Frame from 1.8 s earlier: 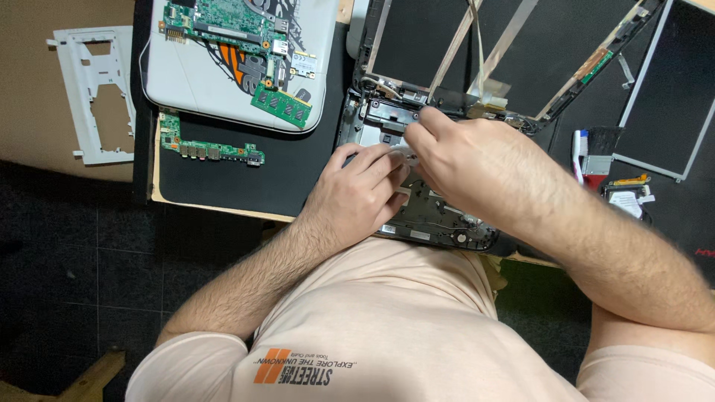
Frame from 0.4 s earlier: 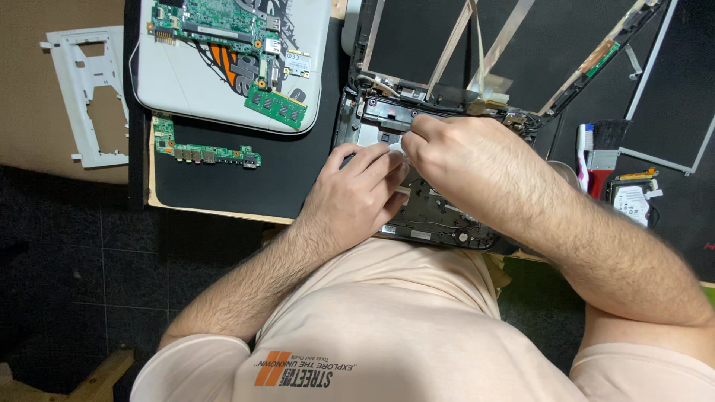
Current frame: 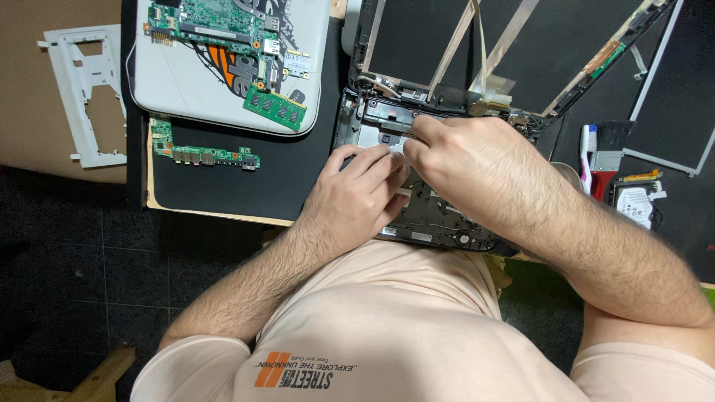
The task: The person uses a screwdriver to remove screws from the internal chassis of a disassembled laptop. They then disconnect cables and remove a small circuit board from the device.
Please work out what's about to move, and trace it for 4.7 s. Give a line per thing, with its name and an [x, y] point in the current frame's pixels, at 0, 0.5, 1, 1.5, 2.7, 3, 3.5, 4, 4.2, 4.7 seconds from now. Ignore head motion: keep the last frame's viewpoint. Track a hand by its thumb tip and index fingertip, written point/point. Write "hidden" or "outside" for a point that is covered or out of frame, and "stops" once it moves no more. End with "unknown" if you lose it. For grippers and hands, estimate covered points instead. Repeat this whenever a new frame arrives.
orange-handled screwdriver: hidden hidden [427, 158] [497, 275] [587, 218] [594, 219] [609, 222] [592, 214] [600, 216] [590, 212]
left hand: [404, 193]/[402, 170] [405, 196]/[405, 171] [406, 195]/[406, 171] [417, 199]/[421, 171] [419, 191]/[417, 174] stops
right hand: [432, 160]/[431, 161] [435, 154]/[431, 155] [442, 159]/[450, 159] [475, 267]/[479, 263] [572, 201]/[587, 213] [580, 203]/[595, 215] [601, 206]/[613, 216] [585, 202]/[599, 210] [591, 200]/[604, 211] [582, 199]/[597, 207]

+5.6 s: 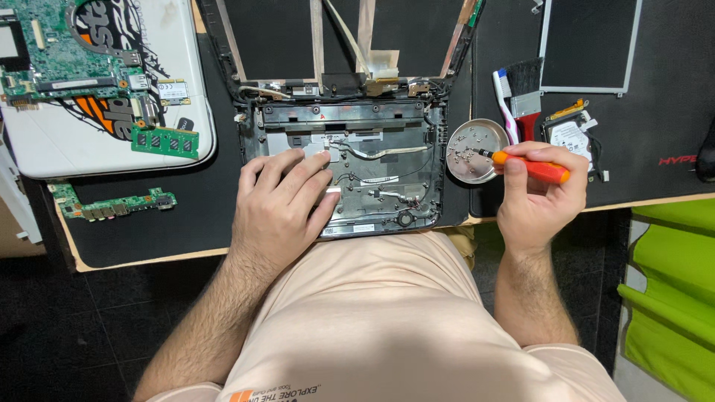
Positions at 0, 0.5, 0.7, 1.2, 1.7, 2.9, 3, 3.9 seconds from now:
orange-handled screwdriver: [524, 165] [510, 165] [510, 164] [518, 165] [495, 170] [374, 177] [374, 177] [366, 185]
left hand: [336, 188]/[330, 174] [337, 188]/[330, 175] [337, 188]/[330, 174] [337, 188]/[330, 174] [334, 189]/[328, 175] [322, 191]/[319, 190] stops
right hand: [513, 153]/[531, 156] [500, 154]/[517, 157] [502, 153]/[519, 157] [511, 152]/[527, 155] [484, 161]/[504, 159] [364, 175]/[379, 164] [366, 174]/[381, 164] [352, 186]/[370, 175]

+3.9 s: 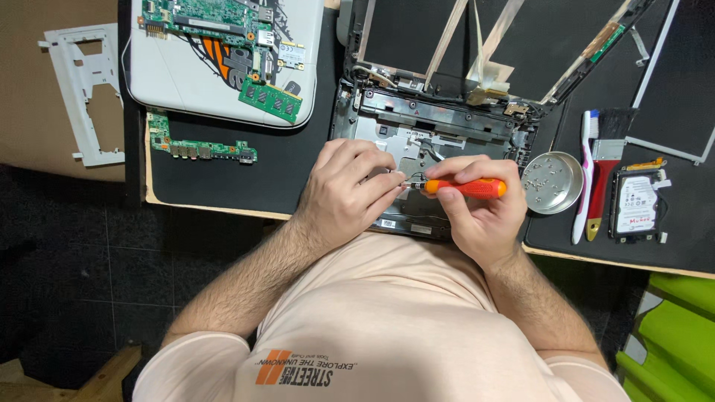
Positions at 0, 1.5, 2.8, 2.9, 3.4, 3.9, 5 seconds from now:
orange-handled screwdriver: [456, 188] [369, 125] [358, 133] [359, 130] [372, 118] [381, 113] [370, 122]
left hand: [402, 181]/[399, 182] [343, 171]/[342, 167] [343, 171]/[342, 172] [346, 172]/[343, 171] [332, 140]/[338, 135] [340, 134]/[338, 139] [348, 177]/[345, 164]
right hand: [444, 185]/[461, 179] [360, 129]/[368, 91] [353, 134]/[346, 102] [353, 135]/[351, 99] [368, 124]/[377, 74] [375, 122]/[387, 69] [363, 128]/[373, 82]

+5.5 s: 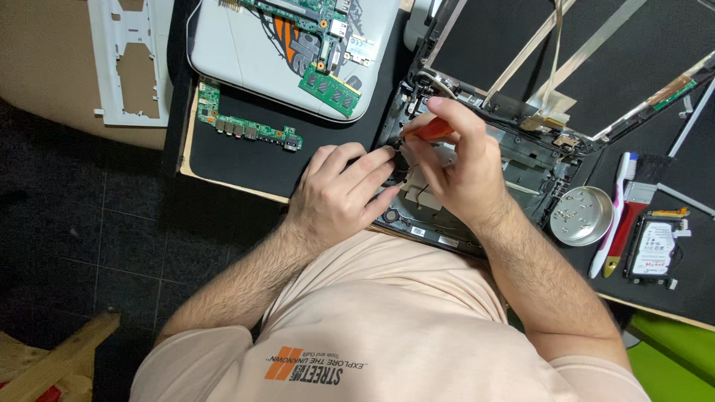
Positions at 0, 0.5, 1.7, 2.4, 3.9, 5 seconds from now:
orange-handled screwdriver: [426, 132] [405, 144] [405, 144] [400, 147] [410, 150] [407, 148]
left hand: [398, 184]/[392, 166] [396, 183]/[392, 167] [392, 176]/[386, 172] [393, 177]/[385, 176] [408, 148]/[408, 145] [426, 150]/[415, 146]
right hand: [414, 135]/[434, 97] [397, 142]/[402, 116] [393, 144]/[408, 132] [396, 148]/[397, 136] [403, 155]/[411, 151] [397, 152]/[413, 146]

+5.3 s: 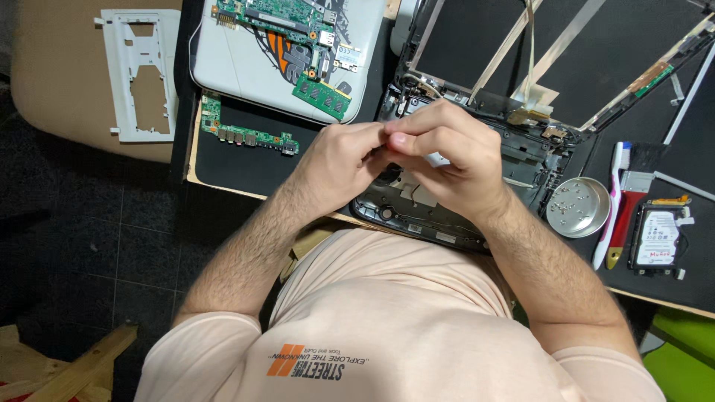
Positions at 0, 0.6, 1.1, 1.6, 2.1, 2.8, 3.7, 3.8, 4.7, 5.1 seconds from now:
left hand: [396, 144]/[391, 153] [405, 144]/[409, 136] [410, 145]/[406, 133] [401, 139]/[399, 136] [394, 143]/[392, 145] [400, 138]/[403, 139] stops
right hand: [387, 145]/[390, 145] [376, 154]/[386, 149] [389, 141]/[407, 136] [385, 143]/[393, 135] [382, 147]/[391, 141] [386, 145]/[394, 140] [382, 143]/[404, 148] [384, 143]/[402, 145] [385, 148]/[390, 145] [385, 149]/[388, 148]

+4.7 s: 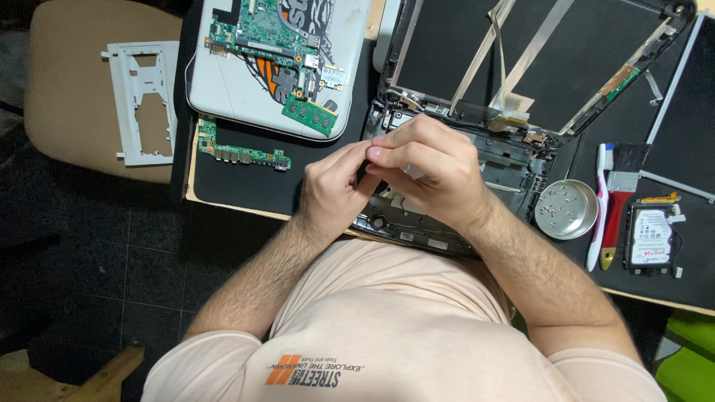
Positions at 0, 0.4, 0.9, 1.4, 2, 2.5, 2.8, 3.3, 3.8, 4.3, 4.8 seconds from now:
orange-handled screwdriver: [372, 159] [374, 157] [381, 160] [404, 159] [479, 248] [532, 246] [536, 226] [530, 220] [426, 177] [401, 168] [401, 167]
left hand: [378, 155]/[384, 150] [376, 155]/[384, 150] [380, 156]/[384, 153] [394, 160]/[399, 149] [434, 231]/[431, 234] [421, 229]/[427, 229] [389, 207]/[359, 223] [363, 198]/[339, 214] [363, 201]/[351, 193] [359, 195]/[355, 187] [358, 192]/[357, 186]
right hand: [367, 160]/[371, 157] [366, 162]/[369, 160] [363, 164]/[377, 160] [387, 163]/[390, 144] [464, 252]/[486, 245] [512, 239]/[536, 246] [521, 209]/[539, 222] [513, 206]/[532, 217] [408, 183]/[439, 154] [388, 174]/[410, 151] [387, 172]/[410, 149]

